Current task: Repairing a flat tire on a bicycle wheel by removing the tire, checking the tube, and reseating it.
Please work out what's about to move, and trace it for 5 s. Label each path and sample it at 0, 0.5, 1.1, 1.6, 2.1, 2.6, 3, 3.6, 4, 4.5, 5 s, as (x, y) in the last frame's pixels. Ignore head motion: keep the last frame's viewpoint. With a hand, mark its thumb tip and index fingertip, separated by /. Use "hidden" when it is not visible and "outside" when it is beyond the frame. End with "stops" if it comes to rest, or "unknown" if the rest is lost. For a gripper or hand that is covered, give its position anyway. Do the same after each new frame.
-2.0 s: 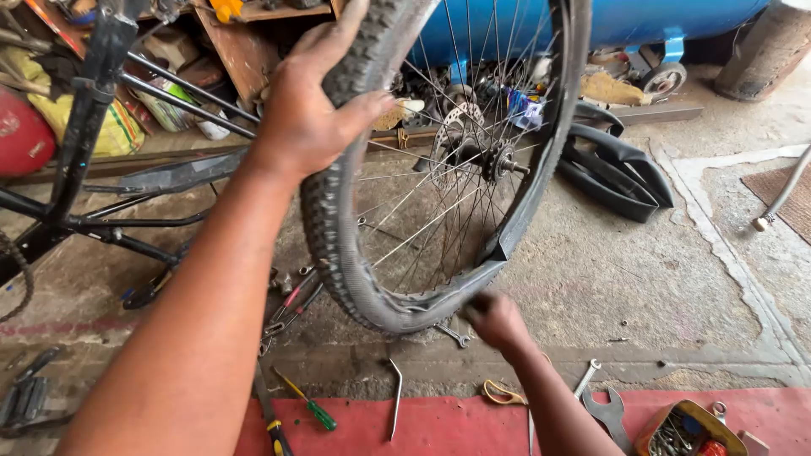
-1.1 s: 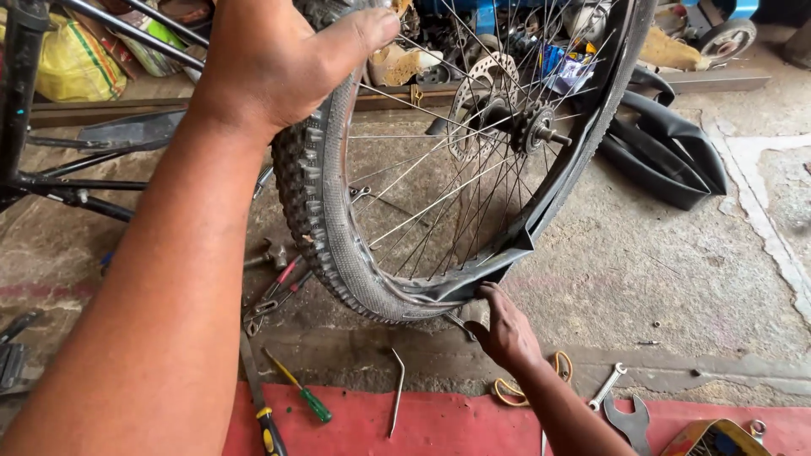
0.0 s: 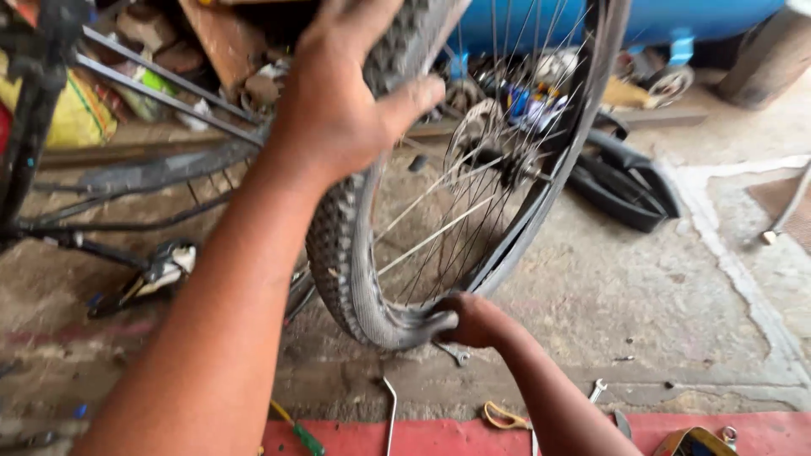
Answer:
bicycle wheel with knobby tire: (482, 152) (529, 144) (738, 300) (698, 170) (586, 179) (480, 311) (432, 263) (439, 240) (425, 241) (428, 237) (428, 234)
gray rubber inner tube: (507, 247) (522, 299) (571, 369) (574, 325) (572, 306) (571, 293) (496, 299) (462, 311) (449, 330) (440, 340) (433, 351)
left hand: (434, 85)/outside (541, 70)/outside (503, 359)/(415, 298) (487, 195)/(419, 148) (530, 151)/(436, 131) (419, 329)/(380, 325) (378, 292)/(356, 281) (395, 366)/(402, 323) (371, 373)/(389, 332) (366, 377)/(383, 345) (368, 371)/(381, 345)
right hand: (442, 337)/(435, 308) (569, 86)/(540, 89) (634, 51)/(598, 64) (588, 86)/(643, 44) (554, 253)/(572, 187) (549, 373)/(537, 324) (543, 372)/(517, 315) (537, 368)/(515, 290) (532, 376)/(513, 312) (522, 389)/(501, 326) (504, 393)/(482, 342)

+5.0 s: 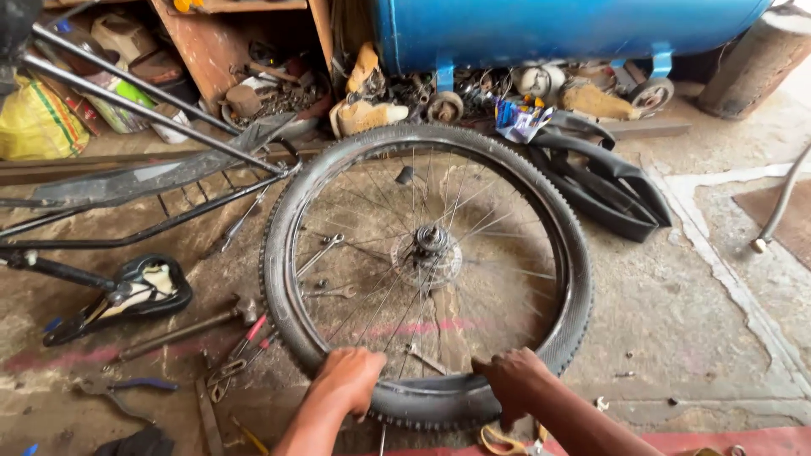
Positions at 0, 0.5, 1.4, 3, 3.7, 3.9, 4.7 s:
orange-handled scissors: (520, 443) (520, 443) (533, 445) (591, 367) stops
flat-tipped metal tire lever: hidden hidden hidden hidden (458, 88) (399, 87) (357, 205)
left hand: (355, 413)/(370, 382) (360, 403)/(373, 389) (462, 434)/(452, 389) (328, 414)/(312, 416) (361, 71)/(330, 42) outside (273, 219)/(253, 224)
right hand: (508, 430)/(481, 372) (482, 430)/(455, 394) (536, 448)/(557, 427) outside (591, 117)/(581, 65) (472, 185)/(474, 119) (361, 209)/(365, 215)

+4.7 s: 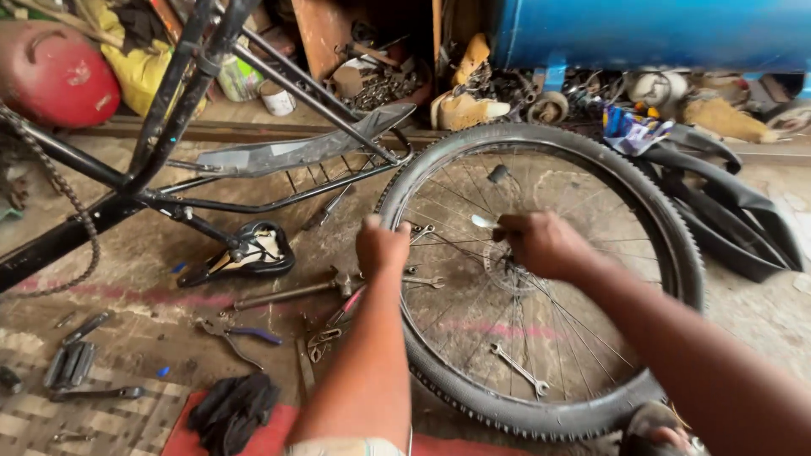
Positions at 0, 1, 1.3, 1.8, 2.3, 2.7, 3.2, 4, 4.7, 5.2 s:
flat-tipped metal tire lever: (497, 225) (423, 311) (431, 304) (421, 333) (457, 367) (461, 311) (422, 334) (427, 357) (461, 379) (418, 342)
left hand: (406, 226)/(383, 227) (397, 294)/(398, 327) (403, 290)/(370, 303) (384, 284)/(381, 300) (394, 287)/(389, 291) (398, 297)/(391, 293) (383, 265)/(349, 282) (387, 278)/(362, 286) (386, 275)/(365, 291) (396, 281)/(354, 284)
right hand: (504, 232)/(502, 236) (417, 296)/(405, 299) (429, 304)/(421, 304) (402, 355)/(423, 343) (454, 399)/(460, 369) (453, 324)/(463, 329) (403, 358)/(421, 331) (415, 386)/(428, 362) (452, 388)/(458, 385) (408, 345)/(418, 342)

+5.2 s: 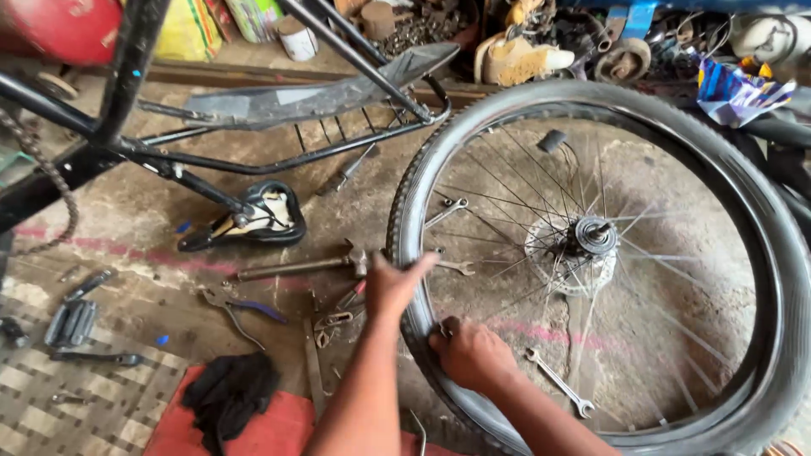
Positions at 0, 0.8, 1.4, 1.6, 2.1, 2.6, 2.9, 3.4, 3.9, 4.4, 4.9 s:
bicycle wheel with knobby tire: (587, 256) (577, 256) (573, 258) (574, 260) (574, 261) (574, 259) (572, 269) (572, 259) stops
flat-tipped metal tire lever: (449, 332) (527, 360) (440, 351) (507, 362) (447, 332) (504, 376) (535, 359) (443, 352) (446, 334) (496, 387) (533, 333)
left hand: (426, 257)/(376, 256) (411, 295)/(395, 294) (420, 283)/(389, 278) (408, 279)/(399, 276) (425, 265)/(367, 270) (410, 272)/(396, 274) (412, 259)/(367, 267) (417, 277)/(379, 274) (411, 271)/(373, 275) (407, 274)/(406, 285) (404, 251)/(376, 261)
right hand: (437, 336)/(449, 332) (437, 340)/(456, 347) (415, 367)/(444, 348) (415, 364)/(440, 351) (428, 340)/(442, 333) (421, 350)/(437, 343) (445, 371)/(456, 355) (427, 360)/(448, 359) (432, 336)/(445, 327) (424, 334)/(444, 351) (456, 326)/(459, 333)

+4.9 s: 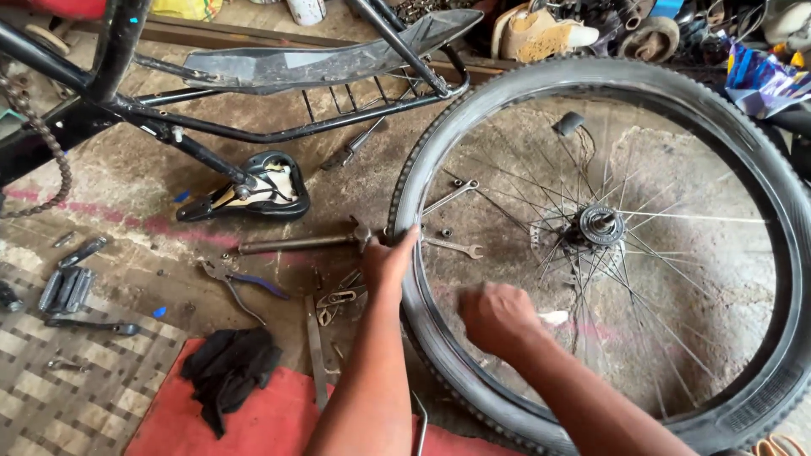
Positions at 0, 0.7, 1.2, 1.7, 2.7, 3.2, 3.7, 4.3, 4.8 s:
flat-tipped metal tire lever: (545, 318) (445, 319) (532, 344) (447, 319) (509, 339) (543, 350) (515, 282) (473, 326) (477, 328)
left hand: (416, 230)/(386, 239) (429, 256)/(402, 268) (416, 248)/(397, 252) (429, 258)/(395, 242) (422, 266)/(416, 263) (400, 221)/(380, 217) (447, 250)/(385, 233) (441, 258)/(389, 227) (439, 274)/(388, 247)
right hand: (467, 308)/(469, 315) (427, 323)/(444, 319) (440, 356)/(465, 338) (429, 322)/(447, 319) (416, 315)/(442, 309) (447, 366)/(469, 341) (528, 285)/(521, 288) (483, 323)/(470, 322) (489, 327)/(472, 326)

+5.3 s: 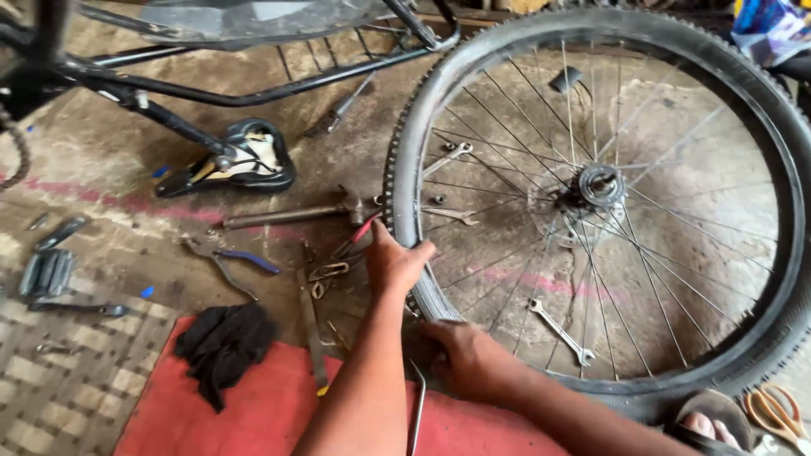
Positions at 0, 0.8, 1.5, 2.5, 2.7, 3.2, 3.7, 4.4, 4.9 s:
flat-tipped metal tire lever: (424, 324) (380, 340) (507, 286) (451, 307) (427, 320) (451, 347) (450, 353) (450, 360) (564, 203)
left hand: (426, 244)/(372, 218) (386, 180)/(366, 175) (441, 361)/(441, 307) (423, 251)/(391, 228) (430, 252)/(392, 225) (437, 241)/(370, 213) (426, 243)/(379, 214) stops
right hand: (426, 359)/(414, 339) (405, 362)/(401, 347) (559, 244)/(526, 247) (465, 300)/(459, 298) (408, 366)/(403, 355) (408, 405)/(386, 375) (424, 359)/(411, 357) (399, 414)/(391, 391) (602, 185)/(568, 197)

